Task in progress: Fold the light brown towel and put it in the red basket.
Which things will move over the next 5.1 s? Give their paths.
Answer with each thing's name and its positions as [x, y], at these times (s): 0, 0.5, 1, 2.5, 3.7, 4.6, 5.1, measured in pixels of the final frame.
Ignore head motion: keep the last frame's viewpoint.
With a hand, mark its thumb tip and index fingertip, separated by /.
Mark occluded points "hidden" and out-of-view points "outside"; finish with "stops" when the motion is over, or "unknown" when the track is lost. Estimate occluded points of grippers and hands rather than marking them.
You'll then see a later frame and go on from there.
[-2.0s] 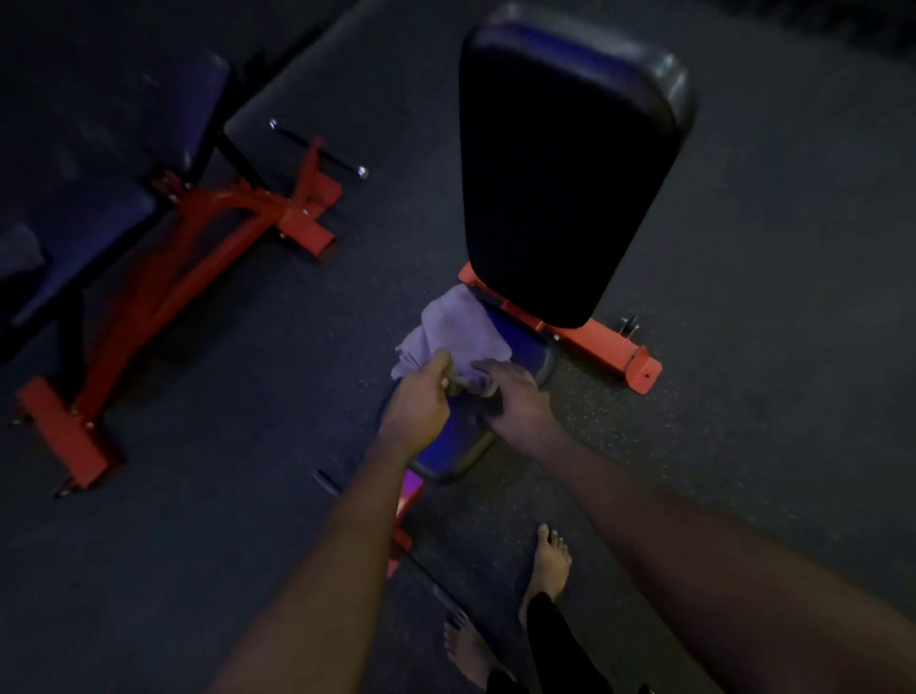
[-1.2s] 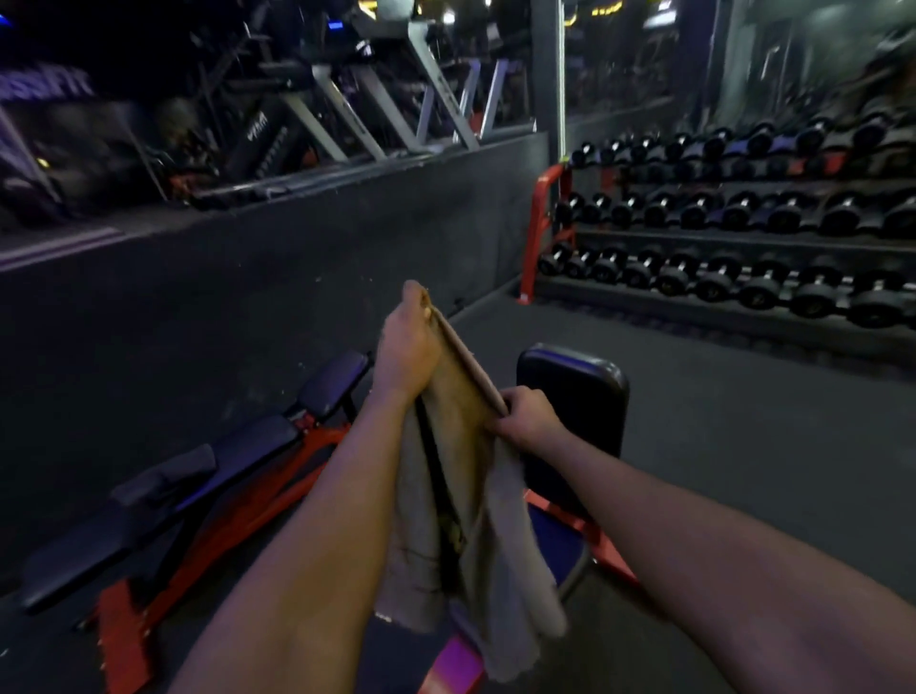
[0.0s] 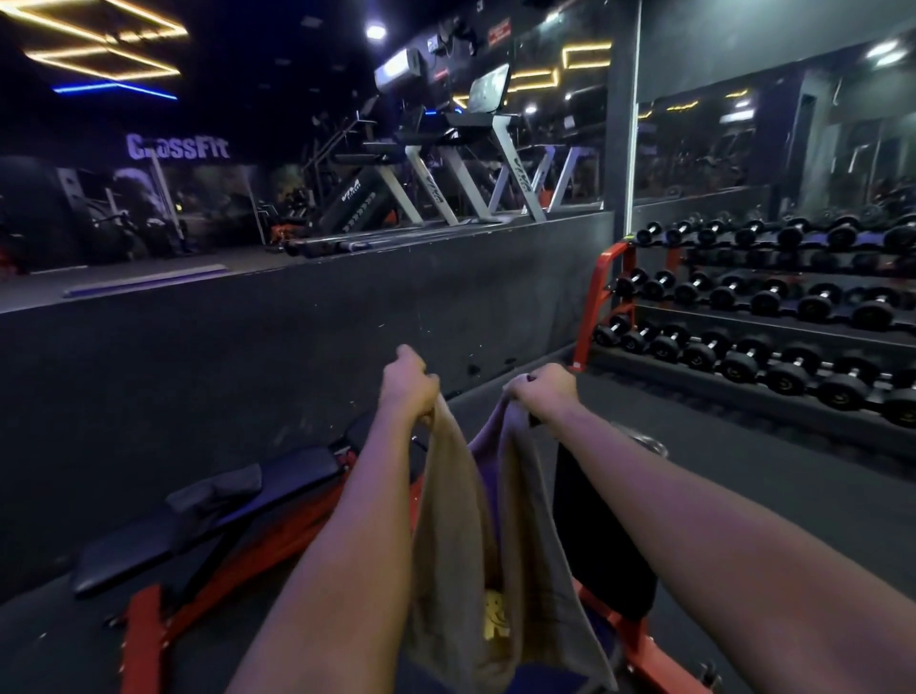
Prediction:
light brown towel: [494, 565] [485, 516] [492, 502] [492, 499] [446, 485] outside hidden
left hand: [430, 376]/[419, 367] [464, 395]/[473, 369] [477, 451]/[465, 403] [466, 417]/[453, 397] [368, 473]/[374, 461] outside unknown
right hand: [511, 383]/[520, 398] [483, 408]/[483, 400] [498, 384]/[495, 385] [546, 438]/[567, 407] [495, 445]/[499, 439] outside outside

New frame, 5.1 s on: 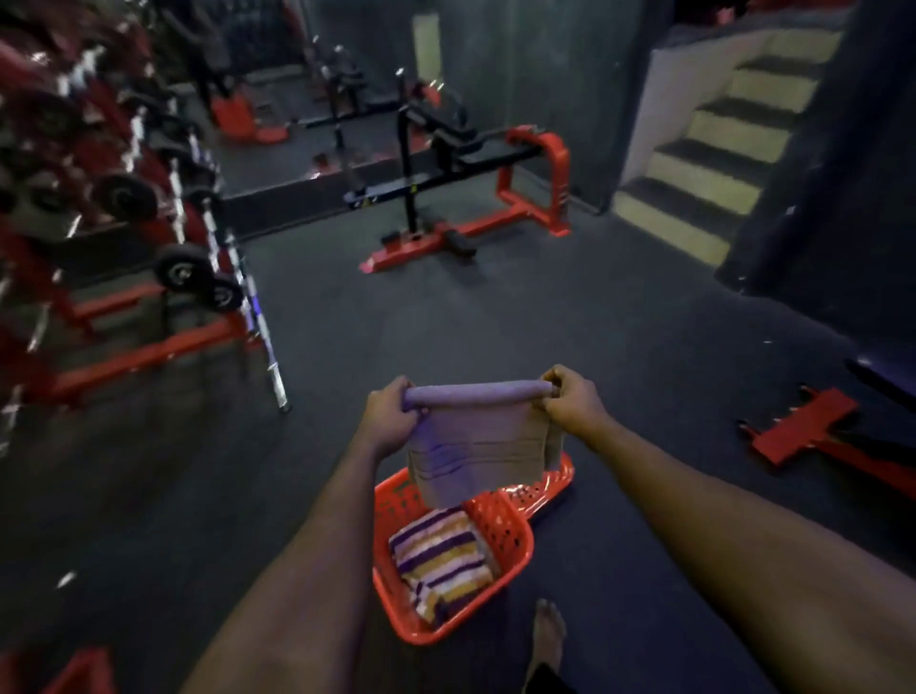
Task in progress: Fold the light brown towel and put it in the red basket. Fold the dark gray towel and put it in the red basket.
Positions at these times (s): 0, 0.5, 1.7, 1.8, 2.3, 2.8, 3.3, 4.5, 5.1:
light brown towel: [481, 441] [439, 510] [544, 463] [544, 463] hidden hidden hidden hidden hidden
left hand: [420, 414]/[413, 407] [397, 525]/[395, 516] [637, 292]/[637, 295] [708, 279]/[705, 283] outside outside outside outside outside
right hand: [546, 401]/[542, 394] [481, 474]/[476, 472] [720, 313]/[717, 311] [794, 305]/[792, 301] outside outside outside outside outside

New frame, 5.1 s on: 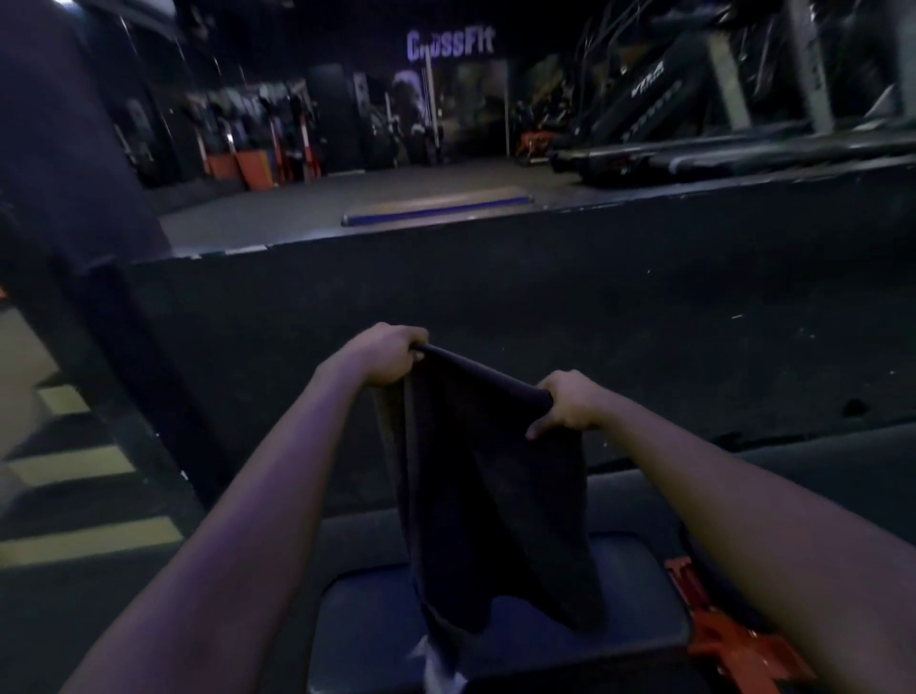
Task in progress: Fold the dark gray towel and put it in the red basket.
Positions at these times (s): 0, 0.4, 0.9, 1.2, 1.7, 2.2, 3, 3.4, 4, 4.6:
dark gray towel: [494, 494] [456, 453] [485, 471] [481, 502] [466, 446] [503, 463] [509, 468] [473, 470] [441, 468] [462, 534]
left hand: [418, 350]/[418, 361] [310, 336]/[339, 324] [346, 328]/[350, 324] [343, 342]/[344, 338] [324, 355]/[341, 350] [348, 386]/[356, 380] [363, 415]/[364, 413] [327, 400]/[323, 401] [275, 361]/[289, 350] [415, 376]/[413, 389]
right hand: [528, 439]/[530, 417] [575, 373]/[582, 374] [530, 301]/[532, 316] [530, 344]/[536, 351] [582, 318]/[589, 330] [601, 296]/[608, 304] [601, 314]/[611, 314] [584, 353]/[584, 346] [565, 332]/[581, 338] [443, 362]/[455, 372]

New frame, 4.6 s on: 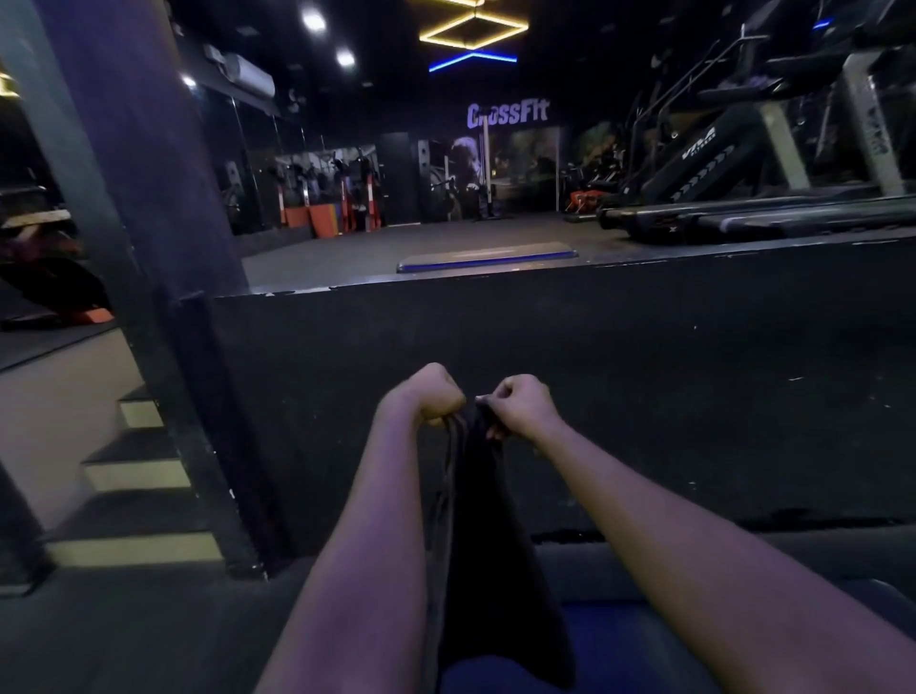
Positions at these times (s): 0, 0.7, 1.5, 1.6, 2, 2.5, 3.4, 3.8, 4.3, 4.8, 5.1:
dark gray towel: [490, 565] [490, 516] [424, 543] [396, 536] [418, 606] outside outside outside hidden hidden hidden
left hand: [455, 409]/[452, 422] [457, 478]/[465, 434] [378, 462]/[371, 453] [364, 467]/[357, 462] [448, 573]/[445, 567] [488, 659]/[478, 655] outside outside unknown
right hand: [481, 398]/[492, 408] [505, 398]/[499, 395] [475, 422]/[457, 418] [460, 423]/[446, 423] [506, 503]/[503, 504] [516, 573]/[512, 577] [452, 632]/[454, 628] [405, 641]/[394, 613] unknown

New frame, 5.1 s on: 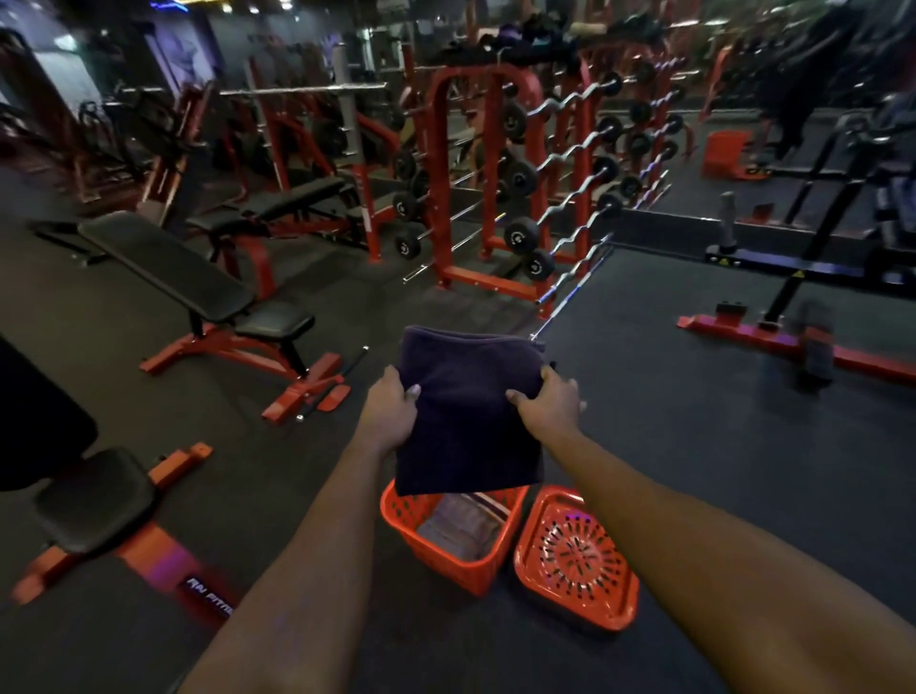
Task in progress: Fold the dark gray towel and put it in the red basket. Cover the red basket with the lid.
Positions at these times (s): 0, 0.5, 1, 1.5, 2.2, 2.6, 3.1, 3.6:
dark gray towel: [469, 411] [467, 416] [465, 499] [461, 517] [461, 517] [461, 517] [461, 517] hidden
red perforated basket lid: [575, 558] [575, 558] [575, 558] [575, 558] [575, 558] [575, 558] [582, 500] [504, 492]
left hand: [415, 388]/[403, 387] [412, 355]/[404, 357] [421, 403]/[417, 402] [465, 367]/[463, 367] [607, 458]/[606, 458] [602, 568]/[601, 570] [589, 504]/[582, 502] [455, 439]/[452, 447]
right hand: [507, 391]/[534, 377] [477, 366]/[495, 366] [470, 422]/[487, 424] [521, 391]/[525, 398] [657, 486]/[657, 492] [631, 581]/[632, 590] [635, 537]/[607, 540] [556, 494]/[560, 519]

